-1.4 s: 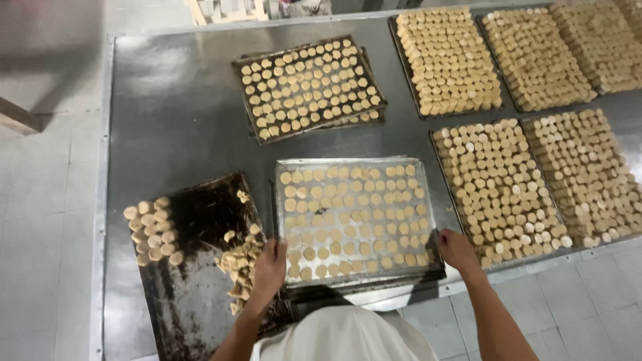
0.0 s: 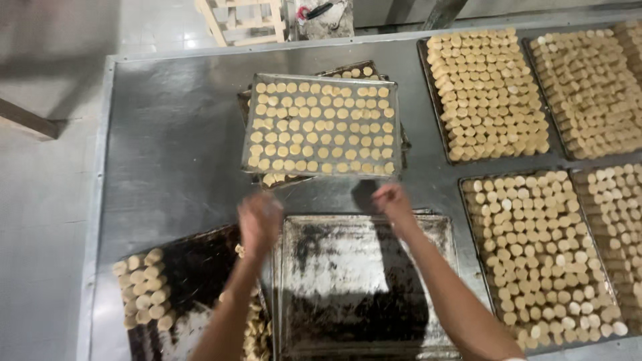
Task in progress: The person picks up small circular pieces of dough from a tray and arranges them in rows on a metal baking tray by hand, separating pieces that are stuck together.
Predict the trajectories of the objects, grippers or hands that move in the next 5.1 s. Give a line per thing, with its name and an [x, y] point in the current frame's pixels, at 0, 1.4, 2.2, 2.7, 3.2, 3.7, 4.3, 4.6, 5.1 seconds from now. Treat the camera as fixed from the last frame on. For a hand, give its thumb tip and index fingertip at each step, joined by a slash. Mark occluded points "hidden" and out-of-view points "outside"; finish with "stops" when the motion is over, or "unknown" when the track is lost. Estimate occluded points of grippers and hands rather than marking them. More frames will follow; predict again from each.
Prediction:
small stack of dough rounds: [164, 323] [164, 323] [164, 323] [164, 323] [164, 323] [164, 323] [164, 323] [157, 325] [244, 336]
flat dough round: hidden [299, 336] [278, 333] [293, 340] stops
flat dough round: hidden [305, 334] [319, 323] [325, 325] [333, 322] [313, 338] [304, 341] stops
left hand: [275, 202]/[266, 191] [293, 345]/[291, 345] [281, 335]/[281, 337] [281, 338]/[284, 338] [270, 338]/[275, 337] [306, 347]/[305, 343] [252, 336]/[246, 335] [168, 339]/[135, 337] [248, 347]/[236, 329]
right hand: [380, 200]/[380, 195] [307, 341]/[309, 346] [326, 327]/[324, 334] [326, 336]/[320, 330] [336, 329]/[332, 318] [316, 342]/[317, 344] [311, 355]/[314, 349] [307, 346]/[311, 340] [280, 354]/[276, 335]

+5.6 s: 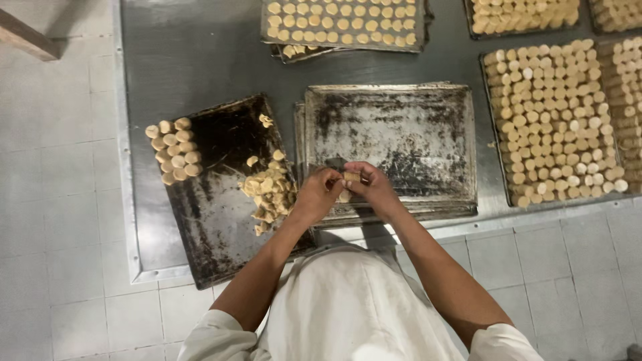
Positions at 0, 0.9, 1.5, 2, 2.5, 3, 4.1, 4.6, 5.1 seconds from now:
small stack of dough rounds: [350, 178] [387, 191] [408, 199] [421, 201] [440, 204] [460, 206] [481, 209] [493, 204] [489, 187]
left hand: [342, 182]/[339, 179] [357, 196]/[355, 192] [392, 195]/[386, 194] [417, 200]/[412, 199] [437, 200]/[433, 199] [441, 195]/[441, 190] [484, 207]/[478, 207] [499, 201]/[493, 203] [488, 185]/[478, 188]
right hand: [349, 182]/[346, 169] [380, 197]/[380, 186] [407, 203]/[407, 192] [421, 202]/[420, 195] [440, 205]/[439, 199] [459, 207]/[461, 199] [477, 210]/[478, 201] [495, 204]/[492, 196] [494, 193]/[495, 187]

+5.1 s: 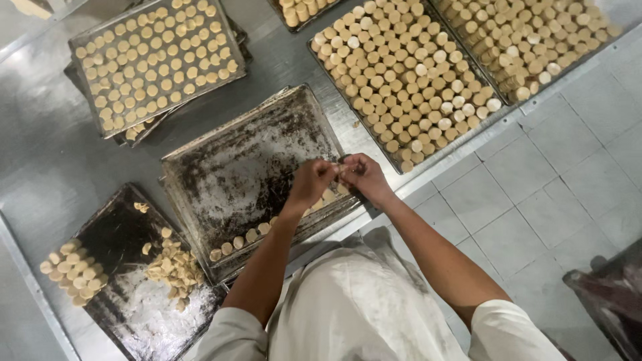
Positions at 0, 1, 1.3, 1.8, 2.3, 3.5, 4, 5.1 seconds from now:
small stack of dough rounds: [340, 168] [332, 181] [325, 179] [326, 177] [311, 180] hidden hidden hidden
left hand: [334, 170]/[331, 175] [315, 180]/[313, 182] [318, 182]/[317, 183] [319, 178]/[316, 181] [288, 185]/[288, 188] [149, 275]/[139, 259] [86, 310]/[64, 305] [88, 306]/[68, 300]
right hand: [344, 174]/[344, 167] [330, 182]/[331, 179] [329, 180]/[332, 180] [332, 176]/[333, 180] [315, 180]/[317, 180] [270, 202]/[267, 193] [248, 230]/[249, 223] [215, 262]/[213, 253]

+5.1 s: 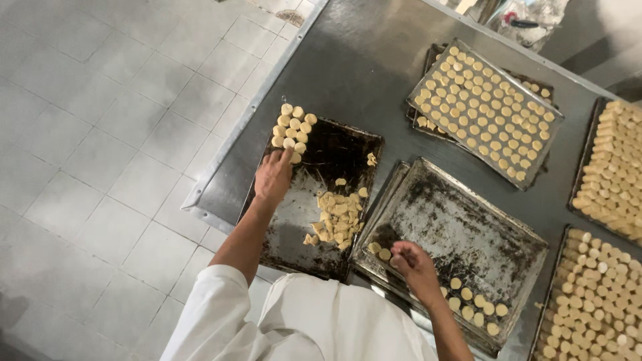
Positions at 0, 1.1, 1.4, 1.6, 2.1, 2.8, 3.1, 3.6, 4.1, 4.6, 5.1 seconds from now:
stack of dough rounds: [281, 154] [459, 264] [469, 281] [474, 287] [473, 279] [464, 268] [467, 265] [461, 265] [452, 262] [441, 257] [420, 244]
left hand: [289, 166]/[288, 148] [456, 257]/[450, 255] [464, 276]/[458, 274] [468, 280]/[465, 278] [469, 272]/[466, 271] [459, 268]/[456, 266] [448, 256]/[444, 253] [457, 259]/[453, 257] [448, 257]/[442, 255] [438, 252]/[434, 248] [419, 242]/[416, 243]
right hand: [396, 256]/[395, 247] [453, 265]/[459, 257] [460, 282]/[469, 274] [466, 285]/[472, 279] [476, 279]/[475, 278] [464, 270]/[467, 268] [469, 265]/[470, 263] [459, 264]/[459, 256] [448, 263]/[448, 255] [440, 257]/[438, 249] [419, 245]/[417, 247]

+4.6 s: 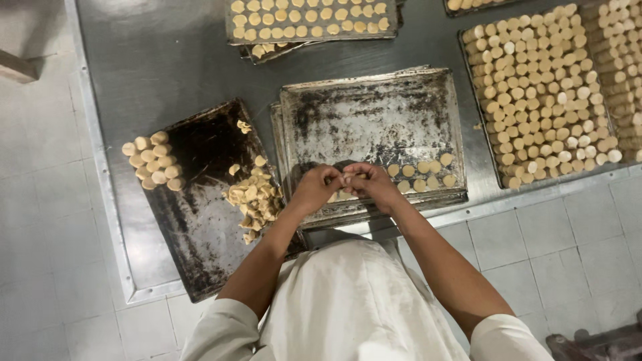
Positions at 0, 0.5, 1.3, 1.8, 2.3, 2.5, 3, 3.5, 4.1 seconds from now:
stack of dough rounds: [352, 178] [328, 180] [329, 172] [325, 169] [338, 167] [340, 166] [351, 162] [354, 166] [362, 162]
left hand: [340, 179]/[338, 176] [320, 182]/[321, 183] [308, 184]/[301, 187] [298, 171]/[299, 176] [317, 166]/[308, 171] [334, 164]/[332, 163] [339, 161]/[336, 163] [327, 161]/[322, 161] [355, 162]/[348, 165]
right hand: [349, 179]/[346, 172] [325, 182]/[328, 184] [321, 180]/[317, 168] [324, 168]/[321, 165] [339, 166]/[344, 162] [341, 165]/[345, 164] [347, 167]/[350, 165] [356, 164]/[358, 165] [361, 161]/[360, 166]

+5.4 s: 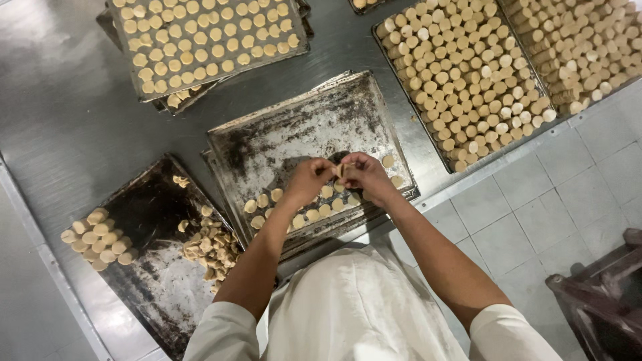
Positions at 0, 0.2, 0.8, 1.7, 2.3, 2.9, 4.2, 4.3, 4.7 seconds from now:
stack of dough rounds: [342, 170] [356, 162] [369, 165] [399, 152] [398, 140] [398, 132] [354, 147] [345, 153] [333, 156]
left hand: [331, 169]/[331, 167] [326, 171]/[328, 169] [346, 169]/[340, 171] [376, 148]/[374, 150] [376, 145]/[371, 147] [391, 132]/[389, 137] [340, 150]/[334, 156] [341, 151]/[338, 153] [331, 156]/[328, 157]
right hand: [344, 171]/[343, 163] [352, 169]/[350, 158] [365, 172]/[363, 162] [397, 153]/[396, 148] [399, 139]/[402, 136] [400, 134]/[397, 127] [356, 150]/[360, 148] [349, 155]/[351, 154] [337, 161]/[340, 159]

